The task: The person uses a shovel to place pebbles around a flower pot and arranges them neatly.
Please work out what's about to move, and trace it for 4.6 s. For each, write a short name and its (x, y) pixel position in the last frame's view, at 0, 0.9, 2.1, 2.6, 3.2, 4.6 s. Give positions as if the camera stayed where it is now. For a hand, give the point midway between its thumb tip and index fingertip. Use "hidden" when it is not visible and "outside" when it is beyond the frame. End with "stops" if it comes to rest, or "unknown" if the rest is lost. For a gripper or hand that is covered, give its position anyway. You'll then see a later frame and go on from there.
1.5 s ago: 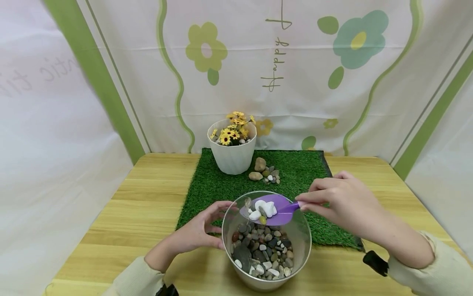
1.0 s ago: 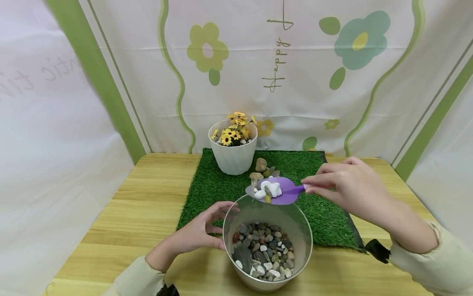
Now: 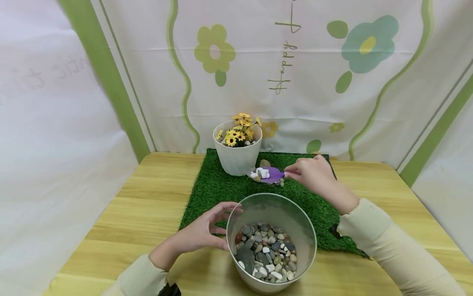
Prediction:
purple garden shovel: (275, 175) (262, 181) (273, 174) (281, 171) (287, 169) (276, 225)
scoopful of mostly white pebbles: (259, 173) (250, 181) (256, 184) stops
right hand: (286, 175) (271, 182) (287, 170) (295, 169) (306, 169) (296, 215)

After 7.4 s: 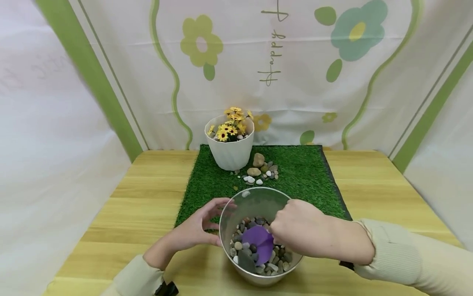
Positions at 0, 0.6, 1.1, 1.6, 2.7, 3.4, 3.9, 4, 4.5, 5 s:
purple garden shovel: (262, 240) (265, 234) (269, 225) (276, 213) (269, 172) (252, 173) (255, 166) (258, 165) (273, 161) (281, 159)
scoopful of mixed gray pebbles: (244, 247) (241, 245) (245, 230) (254, 219) (251, 172) (236, 176) (233, 178) stops
right hand: (280, 240) (282, 233) (294, 224) (300, 213) (284, 174) (263, 172) (269, 165) (273, 164) (289, 163) (302, 161)

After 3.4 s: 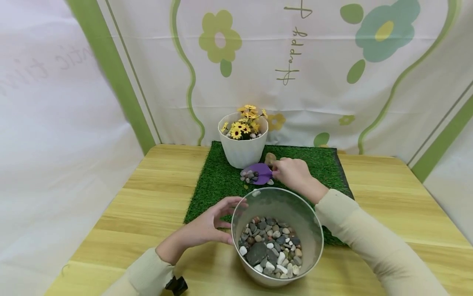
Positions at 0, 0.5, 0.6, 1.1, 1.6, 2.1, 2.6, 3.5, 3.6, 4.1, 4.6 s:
purple garden shovel: (264, 173) (268, 166) (271, 166) (287, 162) (297, 161) (291, 192) (290, 222) (277, 236) (273, 233) stops
few small white and beige pebbles: hidden hidden hidden hidden hidden hidden hidden hidden hidden (258, 234) (247, 230)
right hand: (275, 173) (282, 166) (286, 166) (304, 165) (320, 164) (318, 195) (321, 226) (297, 233) (296, 234) (298, 231) (291, 232)

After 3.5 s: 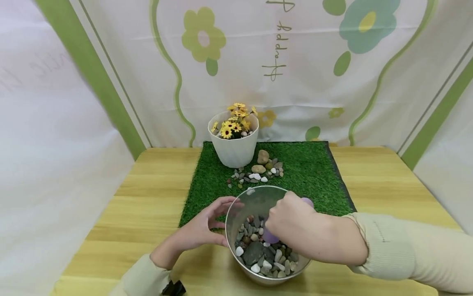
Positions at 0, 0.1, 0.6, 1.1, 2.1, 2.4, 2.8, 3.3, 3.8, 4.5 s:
purple garden shovel: (271, 234) (268, 232) (270, 230) (267, 229) (277, 222) (287, 211) (297, 197) (301, 175) (295, 176) (300, 170)
few small white and beige pebbles: hidden hidden (253, 234) (241, 232) (246, 221) (256, 209) (265, 192) (272, 169) (274, 172) (275, 177)
right hand: (291, 230) (291, 231) (292, 228) (285, 230) (300, 223) (309, 212) (320, 198) (324, 179) (311, 179) (314, 171)

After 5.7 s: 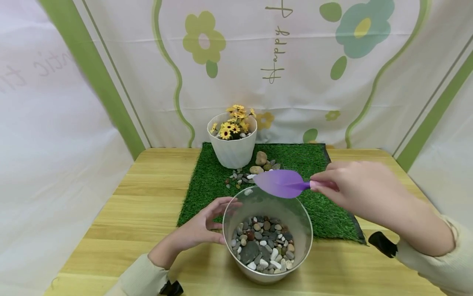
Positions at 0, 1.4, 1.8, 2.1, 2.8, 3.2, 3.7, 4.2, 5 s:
purple garden shovel: (287, 184) (273, 219) (280, 233) (277, 237) (269, 236) (270, 235) (267, 235) (270, 234) (276, 213)
scoopful of dark gray pebbles: hidden hidden hidden (258, 243) (252, 245) (253, 244) (245, 245) (244, 243) (250, 214)
right hand: (312, 187) (297, 217) (304, 224) (300, 224) (282, 228) (281, 226) (278, 228) (284, 227) (295, 211)

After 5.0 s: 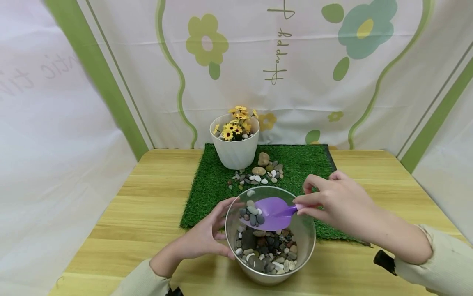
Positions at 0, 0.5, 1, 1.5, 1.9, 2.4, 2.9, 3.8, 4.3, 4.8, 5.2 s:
purple garden shovel: (278, 214) (283, 193) (286, 173) (267, 174) (257, 178) (251, 174) (263, 167) (277, 165) (282, 171) (277, 205) (276, 221)
scoopful of dark gray pebbles: (252, 214) (257, 191) (260, 172) (245, 173) (239, 177) (232, 181) stops
right hand: (297, 211) (304, 191) (304, 174) (280, 173) (266, 177) (264, 172) (276, 166) (296, 166) (305, 172) (301, 205) (303, 219)

